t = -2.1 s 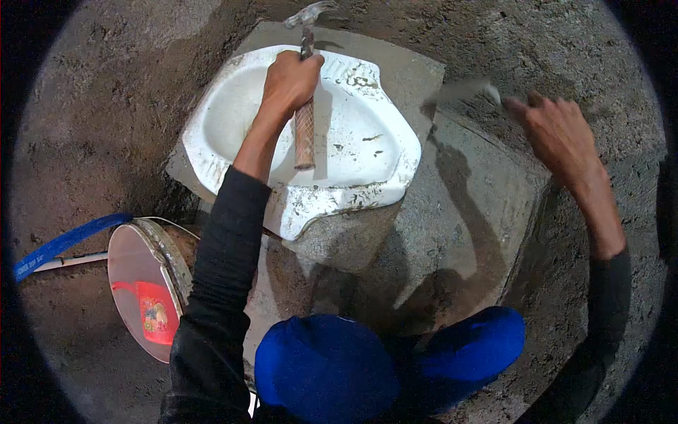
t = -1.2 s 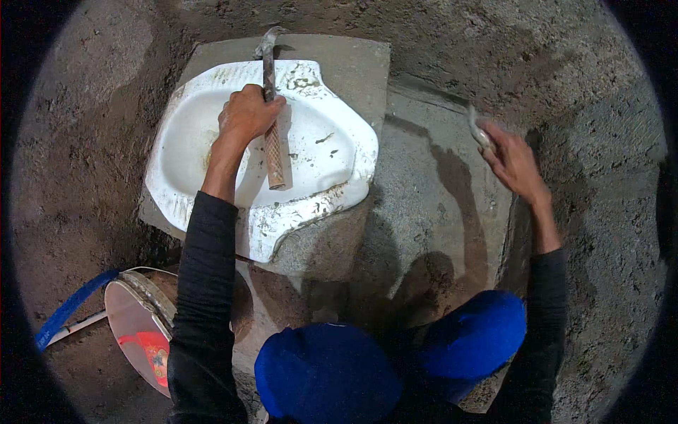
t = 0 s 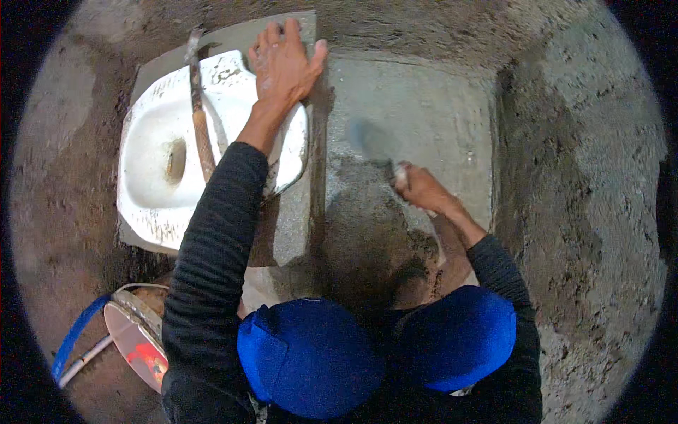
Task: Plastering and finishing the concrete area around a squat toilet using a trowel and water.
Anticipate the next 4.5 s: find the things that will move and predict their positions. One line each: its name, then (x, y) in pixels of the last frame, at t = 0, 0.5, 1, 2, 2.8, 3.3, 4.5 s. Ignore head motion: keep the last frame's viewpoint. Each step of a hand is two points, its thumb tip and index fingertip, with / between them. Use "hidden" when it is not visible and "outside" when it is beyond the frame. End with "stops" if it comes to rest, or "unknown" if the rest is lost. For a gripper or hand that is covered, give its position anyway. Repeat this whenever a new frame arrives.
metal trowel with pale handle: (387, 158) (420, 179) (439, 179) (426, 144) (473, 165) (503, 164) (504, 161)
left hand: (322, 44)/(294, 27) (315, 47)/(288, 27) (312, 47)/(288, 27) (309, 52)/(286, 27) (317, 51)/(298, 28) (314, 51)/(294, 28) (306, 56)/(286, 32)
right hand: (395, 183)/(400, 172) (421, 206)/(430, 197) (438, 211)/(451, 199) (425, 164)/(425, 167) (456, 190)/(470, 183) (487, 178)/(499, 174) (485, 171)/(494, 171)

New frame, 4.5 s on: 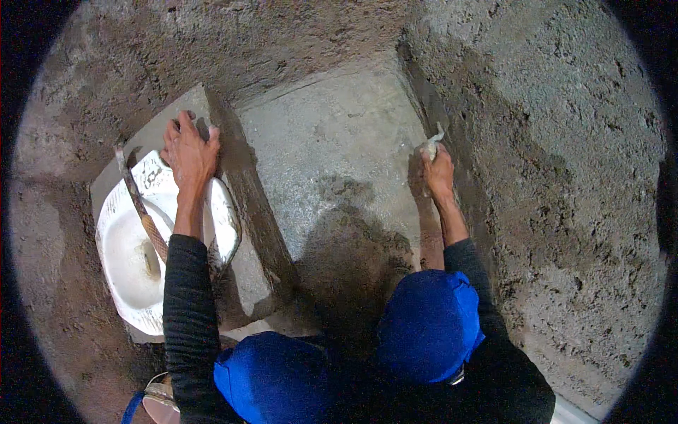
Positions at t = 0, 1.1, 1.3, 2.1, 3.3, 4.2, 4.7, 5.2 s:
metal trowel with pale handle: (438, 131) (431, 115) (448, 141) (454, 162) (445, 194) (458, 188) (485, 210) (456, 210)
right hand: (422, 150)/(433, 145) (416, 137)/(426, 129) (433, 163)/(441, 156) (440, 189)/(449, 177) (438, 223)/(448, 210) (448, 214)/(455, 205) (473, 241)/(480, 233) (450, 236)/(458, 226)

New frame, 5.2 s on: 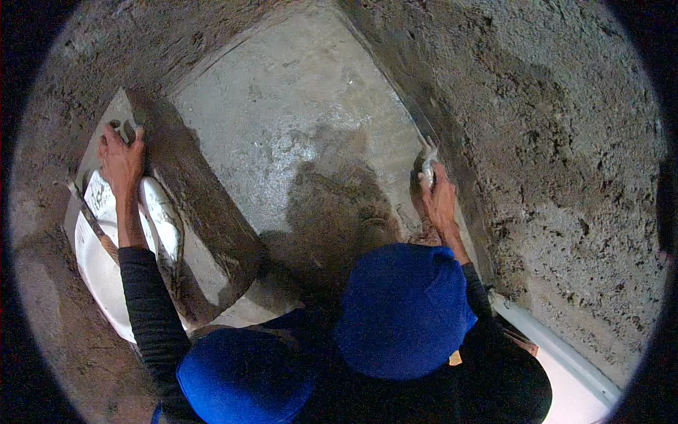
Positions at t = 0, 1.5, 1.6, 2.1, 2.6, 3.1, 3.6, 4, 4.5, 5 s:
metal trowel with pale handle: (427, 145) (451, 162) (448, 159) (440, 164) (461, 162) (440, 149) (463, 145) (446, 167) (450, 173) (481, 168)
right hand: (425, 175)/(433, 162) (435, 185)/(446, 177) (432, 182)/(443, 173) (427, 186)/(438, 174) (443, 192)/(454, 185) (432, 176)/(442, 163) (452, 179)/(461, 166) (438, 199)/(447, 190) (443, 198)/(453, 189) (466, 198)/(475, 188)

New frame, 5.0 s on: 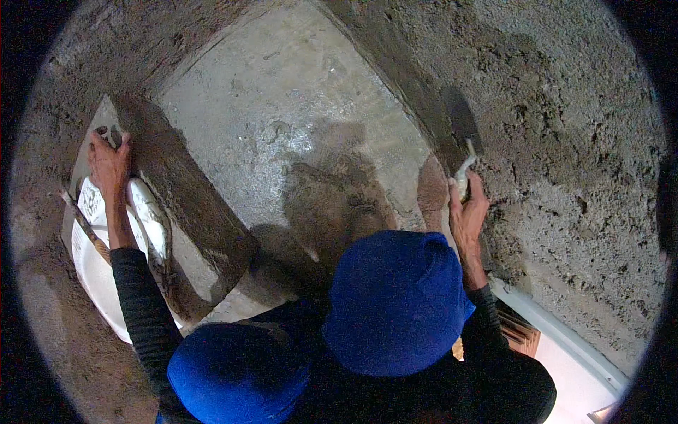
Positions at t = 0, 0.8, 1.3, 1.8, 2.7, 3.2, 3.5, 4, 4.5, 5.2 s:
metal trowel with pale handle: (469, 148) (426, 128) (422, 113) (466, 121) (425, 88) (423, 115) (438, 113) (408, 119) (332, 134) (307, 129)
right hand: (455, 180)/(465, 169) (416, 153)/(429, 147) (413, 139)/(424, 132) (436, 150)/(445, 141) (414, 120)/(426, 109) (414, 148)/(423, 137) (420, 140)/(429, 131) (400, 146)/(411, 135) (342, 161)/(353, 150) (322, 165)/(333, 150)

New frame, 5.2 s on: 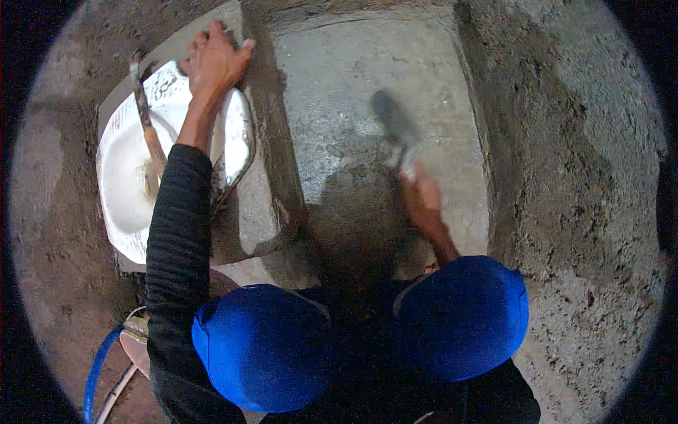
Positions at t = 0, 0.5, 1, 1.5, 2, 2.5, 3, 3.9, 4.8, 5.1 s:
metal trowel with pale handle: (404, 139) (370, 161) (417, 144) (457, 203) (468, 151) (464, 125) (448, 97) (361, 81) (411, 109) (394, 89)
left hand: (248, 43)/(218, 27) (254, 38)/(223, 23) (252, 38)/(223, 24) (246, 38)/(214, 22) (255, 35)/(222, 19) (260, 33)/(228, 15) (252, 38)/(220, 22) (240, 40)/(209, 30) (261, 28)/(226, 18) (250, 29)/(215, 20)
right hand: (403, 176)/(415, 169) (385, 178)/(389, 163) (427, 172)/(437, 156) (454, 247)/(462, 229) (468, 193)/(478, 171) (464, 165)/(472, 144) (445, 107)/(446, 121) (371, 88)/(375, 96) (432, 151)/(434, 130) (411, 123)/(418, 115)

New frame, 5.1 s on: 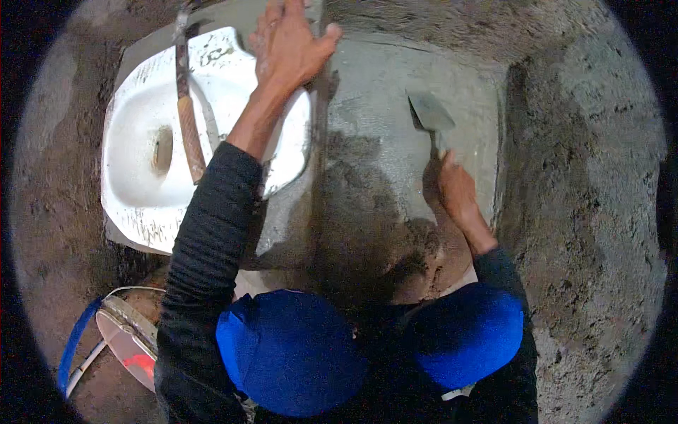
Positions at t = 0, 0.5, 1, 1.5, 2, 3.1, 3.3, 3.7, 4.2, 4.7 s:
metal trowel with pale handle: (436, 127) (440, 152) (445, 161) (436, 141) (425, 82) (411, 112) (393, 69) (388, 165) outside outside
left hand: (334, 21)/outside (343, 25)/outside (349, 19)/outside (349, 18)/outside (342, 7)/outside (335, 5)/outside (331, 9)/outside outside (238, 2)/outside (239, 5)/outside
right hand: (442, 165)/(451, 159) (444, 186)/(449, 182) (444, 184)/(450, 175) (439, 168)/(444, 160) (431, 109)/(441, 103) (420, 148)/(428, 135) (408, 95)/(414, 81) (415, 183)/(411, 161) (400, 4)/outside (404, 15)/outside

